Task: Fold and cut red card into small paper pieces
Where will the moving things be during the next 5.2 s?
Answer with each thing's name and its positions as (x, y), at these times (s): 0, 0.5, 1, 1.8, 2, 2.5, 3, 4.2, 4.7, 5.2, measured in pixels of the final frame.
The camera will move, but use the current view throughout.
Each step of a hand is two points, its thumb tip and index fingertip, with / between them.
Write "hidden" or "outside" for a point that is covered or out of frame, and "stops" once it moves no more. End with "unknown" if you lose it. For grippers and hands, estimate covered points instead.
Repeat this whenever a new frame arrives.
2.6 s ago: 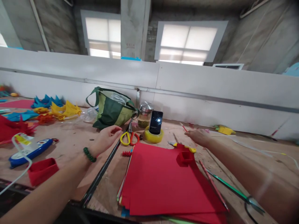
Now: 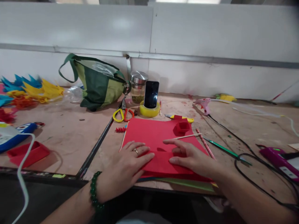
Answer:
red paper strip: (158, 159) (156, 161) (157, 158) (158, 153) (158, 153) (157, 154) (157, 155) (160, 154) (159, 154) (155, 153)
left hand: (145, 169)/(156, 157) (144, 161)/(151, 163) (141, 159)/(143, 165) (141, 152)/(139, 159) (141, 152)/(138, 159) (141, 153)/(137, 160) (141, 152)/(137, 160) (133, 164)/(144, 158) (131, 165)/(141, 157) (138, 152)/(141, 151)
right hand: (169, 157)/(162, 142) (171, 166)/(165, 155) (176, 160)/(170, 161) (173, 152)/(177, 157) (173, 152)/(178, 158) (174, 153)/(179, 159) (174, 153)/(179, 158) (188, 165)/(176, 159) (192, 164)/(179, 160) (177, 152)/(175, 152)

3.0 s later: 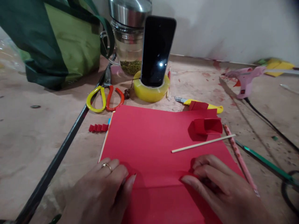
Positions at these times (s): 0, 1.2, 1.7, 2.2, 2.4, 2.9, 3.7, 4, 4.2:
red paper strip: (158, 179) (162, 184) (161, 184) (155, 187) (160, 184) (163, 194) (161, 186) (161, 183) (160, 183)
left hand: (130, 174)/(124, 188) (114, 203)/(135, 183) (107, 214)/(130, 186) (119, 196)/(129, 182) (135, 188)/(144, 173) (132, 201)/(144, 193) (128, 186)/(129, 196) (129, 182)/(126, 193) (129, 181)/(126, 192)
right hand: (187, 177)/(194, 184) (215, 214)/(190, 188) (221, 205)/(193, 186) (197, 187)/(191, 179) (187, 186)/(184, 181) (213, 221)/(189, 196) (198, 195)/(195, 197) (196, 192)/(197, 196) (194, 190)/(196, 195)

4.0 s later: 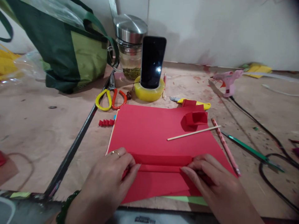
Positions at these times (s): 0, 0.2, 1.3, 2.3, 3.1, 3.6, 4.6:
red paper strip: (160, 164) (159, 164) (159, 162) (163, 162) (162, 163) (181, 159) (162, 166)
left hand: (134, 162)/(131, 172) (134, 162)/(131, 172) (133, 162)/(131, 172) (141, 176)/(158, 169) (106, 181)/(132, 172) (135, 184)/(135, 155) (149, 174)/(153, 168)
right hand: (188, 168)/(189, 173) (186, 168)/(188, 172) (184, 162)/(191, 173) (183, 169)/(178, 159) (213, 179)/(193, 175) (178, 169)/(187, 178) (188, 174)/(173, 167)

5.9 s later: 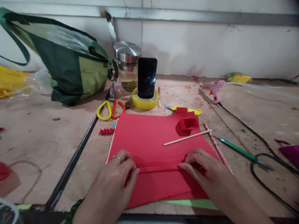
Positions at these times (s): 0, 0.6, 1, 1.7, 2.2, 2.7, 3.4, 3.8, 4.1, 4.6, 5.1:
red paper strip: (159, 166) (158, 166) (159, 167) (165, 168) (163, 167) (157, 166) (159, 162) (165, 172) (164, 168) (182, 127) (171, 99)
left hand: (134, 166)/(135, 174) (133, 165)/(134, 174) (132, 167)/(135, 171) (133, 185)/(154, 171) (128, 189)/(143, 175) (145, 168)/(146, 173) (144, 161)/(144, 165) (164, 178)/(164, 172) (161, 171)/(160, 180) (215, 131)/(202, 138) (194, 91)/(186, 107)
right hand: (182, 161)/(187, 169) (182, 162)/(187, 169) (182, 162)/(188, 169) (190, 180)/(176, 171) (217, 174)/(199, 174) (170, 168)/(166, 168) (176, 162)/(175, 158) (179, 173)/(177, 178) (203, 155)/(199, 153) (200, 101)/(196, 116) (183, 71)/(191, 86)

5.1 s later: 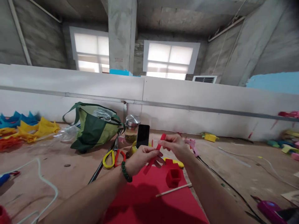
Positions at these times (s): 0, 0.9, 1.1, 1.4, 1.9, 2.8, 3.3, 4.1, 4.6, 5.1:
red paper strip: (155, 154) (148, 162) (150, 160) (158, 150) (155, 150) (149, 148) (150, 150) (150, 150) (153, 152) (159, 149)
left hand: (162, 151)/(163, 159) (157, 157)/(155, 167) (157, 154)/(157, 163) (158, 158)/(157, 166) (155, 158)/(153, 165) (153, 149)/(153, 157) (156, 150)/(156, 160) (157, 151)/(158, 160) (157, 154)/(156, 161) (158, 159)/(160, 166)
right hand: (158, 141)/(164, 148) (166, 132)/(166, 138) (155, 142)/(159, 149) (159, 138)/(162, 144) (162, 135)/(165, 140) (153, 147)/(151, 144) (154, 147)/(152, 139) (153, 146)/(153, 138) (163, 134)/(165, 129) (163, 135)/(165, 140)

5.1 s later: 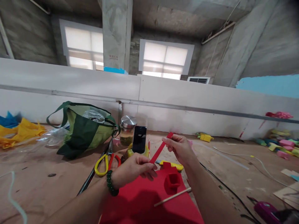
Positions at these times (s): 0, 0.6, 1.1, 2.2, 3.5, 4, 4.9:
red paper strip: (157, 154) (155, 156) (138, 140) (144, 158) (136, 146) (143, 148) (138, 141)
left hand: (156, 166)/(158, 173) (155, 172)/(152, 178) (146, 148)/(146, 150) (141, 141)/(139, 146) (140, 141)/(138, 147) (147, 148)/(147, 155) (145, 150)/(144, 155)
right hand: (161, 139)/(164, 143) (158, 139)/(161, 146) (149, 155)/(142, 153) (142, 160)/(145, 167) (144, 157)/(139, 156) (141, 159)/(145, 166) (150, 153)/(147, 152)

